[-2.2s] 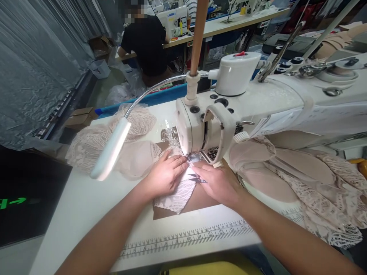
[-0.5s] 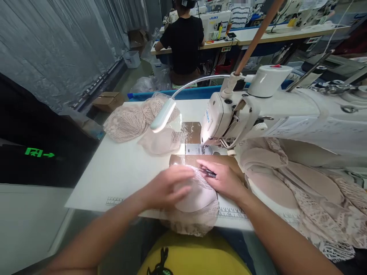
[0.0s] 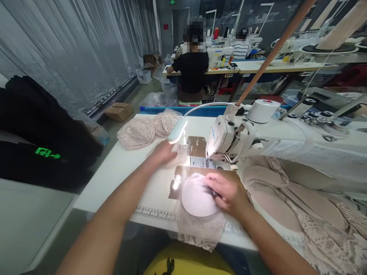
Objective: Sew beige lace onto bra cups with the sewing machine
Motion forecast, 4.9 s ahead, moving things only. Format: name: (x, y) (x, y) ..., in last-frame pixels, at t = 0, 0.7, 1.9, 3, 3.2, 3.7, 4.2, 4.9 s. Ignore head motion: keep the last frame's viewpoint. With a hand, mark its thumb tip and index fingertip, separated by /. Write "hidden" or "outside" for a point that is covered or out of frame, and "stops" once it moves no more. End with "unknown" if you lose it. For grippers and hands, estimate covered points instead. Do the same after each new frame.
metal thread snips: (211, 189) (204, 174) (206, 175) (233, 189) (217, 180) (203, 179) (202, 179) (199, 180)
beige lace bra cup: (200, 205) (223, 212) stops
beige lace bra cup: (171, 153) (180, 183) (183, 193) (178, 198) stops
left hand: (177, 152)/(177, 146) (191, 168)/(190, 165) (182, 178)/(187, 168) (190, 181)/(188, 182) (193, 179)/(188, 184) (194, 179)/(193, 185) (195, 179)/(188, 185) (197, 183)/(180, 183)
right hand: (214, 191)/(199, 183) (194, 176)/(194, 172) (197, 174)/(199, 179) (223, 189)/(223, 185) (213, 181)/(207, 175) (197, 180)/(194, 177) (197, 179)/(194, 179) (195, 180)/(194, 182)

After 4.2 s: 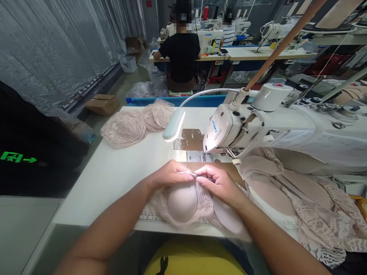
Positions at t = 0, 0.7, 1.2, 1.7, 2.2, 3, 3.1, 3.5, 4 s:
metal thread snips: (202, 176) (200, 177) (231, 187) (187, 163) (224, 172) (275, 185) (272, 187) (281, 213) (289, 210)
beige lace bra cup: (229, 215) (229, 215) (230, 211) (182, 184) (159, 116) stops
beige lace bra cup: (182, 202) (182, 206) (182, 209) (148, 195) (127, 126) stops
beige lace bra cup: (261, 165) (261, 165) (261, 165) (261, 165) (261, 165) (274, 169) (274, 172) (303, 228) (230, 256)
beige lace bra cup: hidden hidden hidden hidden hidden hidden hidden (279, 233) (202, 250)
left hand: (196, 178)/(188, 184) (198, 183)/(179, 183) (189, 192)/(187, 187) (144, 175)/(144, 177) (130, 129)/(130, 127) unknown
right hand: (197, 177)/(194, 177) (195, 178)/(193, 180) (224, 191)/(223, 185) (181, 165)/(175, 163) (161, 125)/(153, 120) (275, 187)/(272, 177) (278, 188)/(272, 186) (290, 214)/(284, 225) (291, 212)/(270, 207)

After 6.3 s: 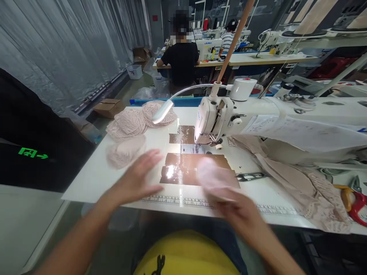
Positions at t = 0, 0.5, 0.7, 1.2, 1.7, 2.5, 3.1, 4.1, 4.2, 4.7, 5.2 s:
beige lace bra cup: (217, 180) (187, 197) (187, 219) (190, 199) (190, 185) (178, 185) (177, 189) (183, 189) (184, 188) (168, 135) (182, 152)
left hand: (160, 187)/(164, 160) (171, 205)/(181, 205) (185, 224)/(190, 182) (185, 203)/(186, 210) (162, 173)/(185, 183) (164, 212)/(170, 185) (177, 191)/(179, 190) (186, 187)/(185, 188) (189, 185)/(186, 189) (169, 143)/(165, 151) (197, 161)/(195, 165)
right hand: (201, 204)/(201, 206) (207, 191)/(210, 192) (187, 217)/(190, 222) (196, 192)/(194, 173) (205, 184)/(205, 195) (187, 191)/(187, 193) (181, 184)/(186, 193) (189, 182)/(192, 189) (189, 181)/(193, 188) (215, 163)/(212, 165) (205, 165)/(200, 170)

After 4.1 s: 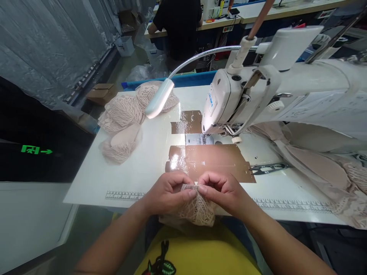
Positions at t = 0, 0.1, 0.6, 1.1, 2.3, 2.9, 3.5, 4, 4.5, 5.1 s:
beige lace bra cup: (194, 205) (195, 204) (167, 130) (186, 148) (187, 143) (165, 146) (150, 151) (139, 155) (109, 161) (109, 161)
beige lace bra cup: (122, 143) (122, 143) (122, 143) (122, 143) (122, 143) (122, 143) (142, 170) (168, 183) (197, 197) (201, 230)
left hand: (196, 193)/(194, 193) (199, 190)/(195, 193) (171, 138)/(167, 147) (205, 156)/(203, 159) (199, 144)/(206, 139) (181, 148)/(180, 135) (120, 178)/(136, 170) (153, 166)/(152, 156) (167, 186)/(174, 176) (183, 208)/(182, 166)
right hand: (198, 187)/(202, 193) (198, 186)/(203, 192) (230, 160)/(225, 160) (214, 158)/(208, 163) (219, 154)/(204, 148) (212, 152)/(204, 147) (205, 179)/(197, 146) unknown

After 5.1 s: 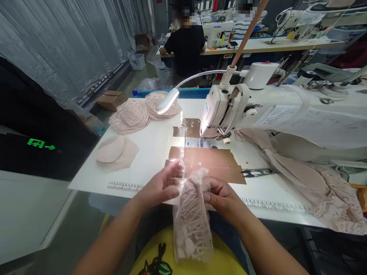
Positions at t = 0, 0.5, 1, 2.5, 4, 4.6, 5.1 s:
beige lace bra cup: (193, 214) (189, 190) (194, 191) (192, 197) hidden (184, 149) (183, 151)
left hand: (179, 191)/(180, 160) (178, 192)/(181, 179) (175, 176)/(191, 175) (192, 181)/(192, 184) unknown
right hand: (203, 195)/(199, 194) (212, 171)/(203, 177) (203, 178)/(206, 185) (197, 179)/(204, 188) (227, 160)/(223, 161) (212, 159)/(204, 160) (214, 158)/(202, 155)

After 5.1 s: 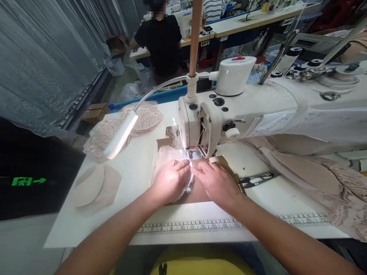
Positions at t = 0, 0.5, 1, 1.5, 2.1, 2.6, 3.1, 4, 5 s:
beige lace bra cup: (171, 170) (172, 162) (171, 159) (172, 180) (176, 200) (176, 197) (182, 196) (176, 183) (171, 180)
left hand: (190, 175)/(194, 169) (187, 168)/(193, 162) (185, 164)/(189, 154) (179, 193)/(188, 187) (184, 181)/(176, 176) (153, 155)/(153, 155) (187, 178)/(192, 171) (183, 176)/(192, 169) (186, 188)/(195, 184)
right hand: (205, 173)/(193, 170) (208, 170)/(192, 165) (208, 171)/(193, 166) (203, 175)/(190, 171) (199, 180)/(191, 181) (201, 180)/(191, 181) (205, 175)/(195, 170) (204, 172)/(195, 172) (210, 194)/(198, 191)

